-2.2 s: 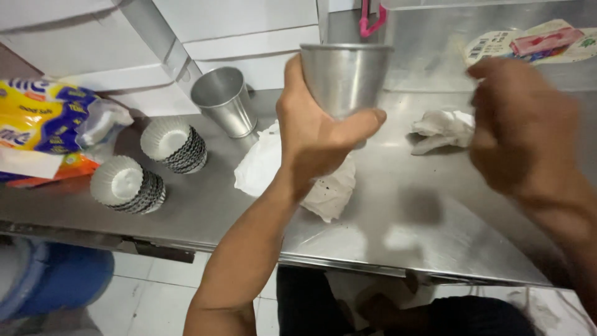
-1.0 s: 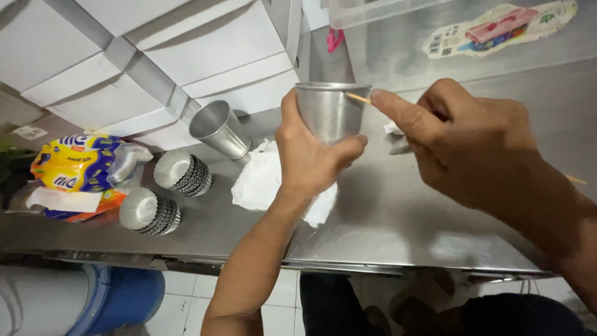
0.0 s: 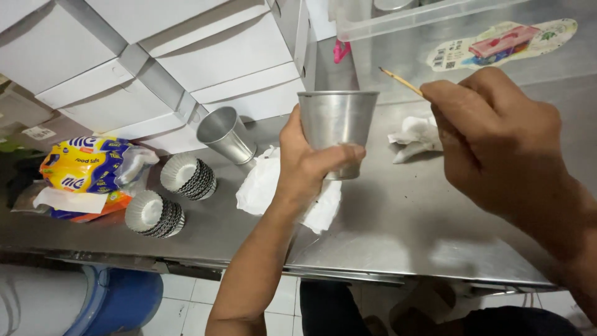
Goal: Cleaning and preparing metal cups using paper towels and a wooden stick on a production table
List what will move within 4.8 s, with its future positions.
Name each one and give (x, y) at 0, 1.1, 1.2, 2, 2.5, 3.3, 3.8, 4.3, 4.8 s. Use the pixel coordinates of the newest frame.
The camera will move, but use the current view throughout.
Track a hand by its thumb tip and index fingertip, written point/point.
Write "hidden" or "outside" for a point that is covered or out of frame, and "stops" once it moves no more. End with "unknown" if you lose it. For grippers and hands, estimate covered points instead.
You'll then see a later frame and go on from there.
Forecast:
metal cup: (338, 131) (346, 127) (352, 127) (340, 127) (356, 133) (321, 126) (339, 141) (342, 131) (354, 134)
thin wooden stick: (466, 115) (461, 141) (455, 152) (465, 136) (461, 141) (451, 93) (517, 101) (483, 126) (422, 170)
left hand: (354, 150)/(339, 104) (371, 150)/(322, 95) (374, 146)/(311, 87) (371, 147)/(310, 96) (386, 151)/(321, 87) (339, 143)/(306, 81) (341, 159)/(328, 93) (365, 156)/(317, 95) (377, 160)/(330, 102)
right hand: (437, 108)/(427, 91) (405, 132)/(402, 114) (397, 141)/(394, 122) (432, 135)/(409, 117) (415, 132)/(403, 116) (467, 103)/(449, 101) (525, 52)/(508, 29) (530, 63)/(503, 51) (411, 168)/(394, 148)

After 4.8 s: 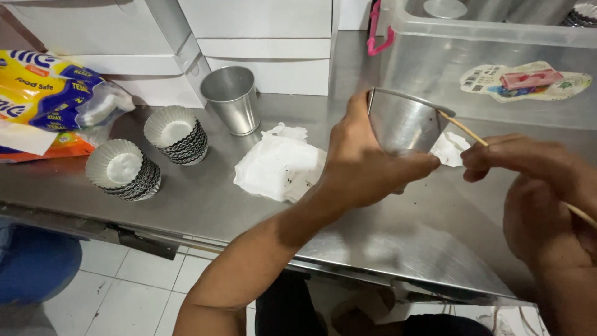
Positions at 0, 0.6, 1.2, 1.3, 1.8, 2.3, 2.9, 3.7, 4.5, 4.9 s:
metal cup: (404, 131) (419, 140) (421, 143) (422, 145) (423, 143) (421, 142) (421, 143) (422, 141) (426, 147) (428, 148)
thin wooden stick: (532, 179) (527, 194) (506, 202) (510, 196) (520, 207) (528, 214) (517, 204) (552, 197) (562, 194) (556, 193)
left hand: (432, 161)/(378, 91) (437, 175)/(384, 96) (420, 172)/(385, 91) (418, 172)/(389, 90) (413, 168)/(388, 87) (428, 174)/(380, 91) (427, 178)/(386, 92) (441, 178)/(415, 112) (446, 184)/(424, 113) (452, 182)/(421, 108)
right hand: (532, 175)/(486, 151) (487, 161)/(481, 144) (456, 147)/(456, 137) (460, 145)/(453, 133) (464, 152)/(455, 152) (463, 177)/(451, 163) (480, 163)/(470, 137) (541, 183)/(520, 161) (539, 170)/(522, 161) (500, 173)/(491, 155)

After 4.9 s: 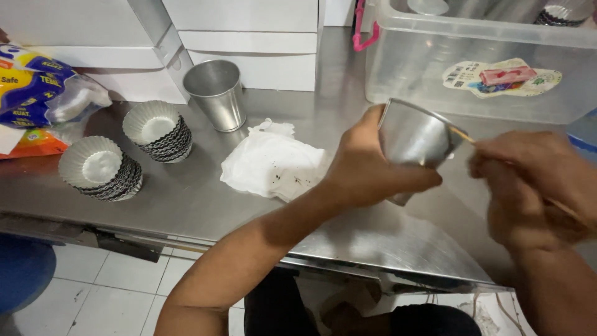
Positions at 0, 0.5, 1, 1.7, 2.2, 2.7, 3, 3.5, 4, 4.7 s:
metal cup: (416, 145) (452, 152) (547, 257) outside outside (437, 163) (383, 90) (387, 113) (392, 118) (395, 124)
thin wooden stick: (536, 187) (590, 114) outside outside outside outside outside (532, 149) (501, 149) (513, 141)
left hand: (441, 178)/(409, 106) (459, 174)/(415, 94) (563, 306)/(485, 147) outside outside/(579, 216) (474, 196)/(432, 102) (393, 109)/(399, 48) (409, 138)/(387, 74) (416, 145)/(376, 71) (420, 151)/(387, 70)
right hand: (484, 169)/(476, 152) (582, 113)/(546, 101) outside outside outside (554, 156)/(532, 138) (539, 75)/(499, 65) (493, 115)/(481, 98) (456, 110)/(447, 100) (488, 132)/(469, 114)

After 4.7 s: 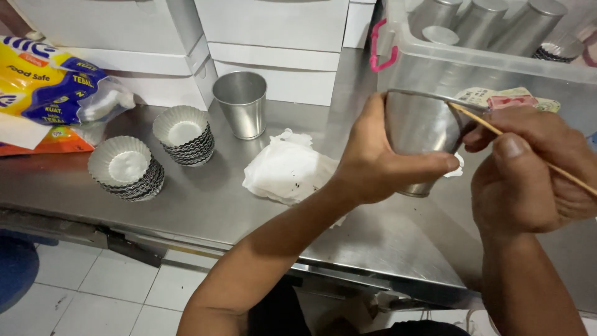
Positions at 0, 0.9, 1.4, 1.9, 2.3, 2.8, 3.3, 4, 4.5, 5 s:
metal cup: (424, 137) (427, 131) (426, 129) (425, 129) (429, 131) (429, 131) (430, 132) (426, 128) (411, 114) (428, 132)
thin wooden stick: (536, 157) (548, 165) (546, 169) (548, 171) (555, 172) (566, 169) (548, 177) (550, 166) (561, 152) (592, 129)
left hand: (452, 162)/(415, 88) (455, 166)/(406, 78) (451, 165)/(403, 80) (453, 166)/(399, 85) (438, 151)/(402, 83) (432, 149)/(413, 92) (451, 166)/(401, 91) (437, 161)/(384, 91) (376, 85)/(422, 103) (417, 113)/(423, 97)
right hand: (513, 148)/(495, 132) (525, 145)/(511, 128) (515, 152)/(497, 140) (515, 148)/(505, 135) (528, 149)/(512, 133) (543, 149)/(527, 131) (520, 152)/(510, 136) (514, 144)/(498, 127) (558, 153)/(525, 141) (584, 118)/(541, 123)

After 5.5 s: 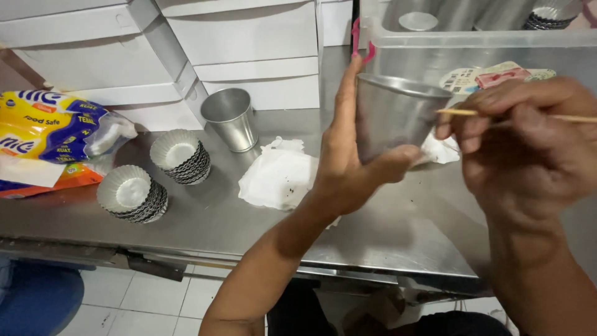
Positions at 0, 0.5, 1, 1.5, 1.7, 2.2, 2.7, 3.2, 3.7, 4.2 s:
metal cup: (394, 121) (393, 131) (399, 140) (399, 143) (398, 141) (392, 133) (385, 130) (377, 118) (377, 126) (366, 126)
thin wooden stick: (541, 117) (537, 113) (526, 146) (508, 162) (505, 158) (494, 191) (481, 188) (484, 148) (510, 157) (484, 181)
left hand: (415, 153)/(356, 56) (390, 138)/(343, 50) (354, 101)/(372, 83) (374, 106)/(383, 87) (374, 106)/(391, 97) (365, 100)/(382, 95) (356, 98)/(373, 102) (344, 85)/(367, 99) (353, 97)/(369, 113) (349, 89)/(360, 103)
right hand: (532, 112)/(497, 129) (527, 103)/(492, 110) (520, 145)/(485, 131) (480, 145)/(465, 120) (481, 148)/(463, 124) (448, 144)/(429, 145) (432, 159)/(427, 146) (462, 161)/(434, 154) (479, 140)/(456, 128) (440, 145)/(424, 132)

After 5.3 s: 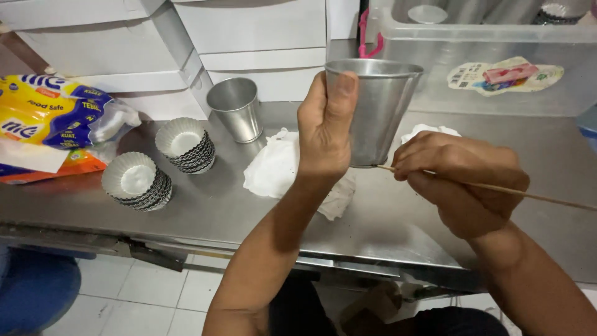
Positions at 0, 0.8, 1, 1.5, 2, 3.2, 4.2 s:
metal cup: (376, 112) (354, 107) (367, 99) (353, 90) (440, 43) (424, 62) (412, 62)
thin wooden stick: (494, 188) (471, 179) (477, 166) (492, 168) outside (525, 129) (536, 134)
left hand: (341, 81)/(358, 92) (330, 104)/(340, 70) (323, 88)/(346, 68) (288, 68)/(335, 80) (385, 26)/(411, 7) (389, 56)/(401, 32) (373, 51)/(387, 27)
right hand: (405, 167)/(402, 168) (439, 180)/(424, 167) (430, 166)/(416, 152) (432, 158)/(424, 158) (552, 138)/(529, 115) (499, 122)/(478, 122) (515, 130)/(496, 122)

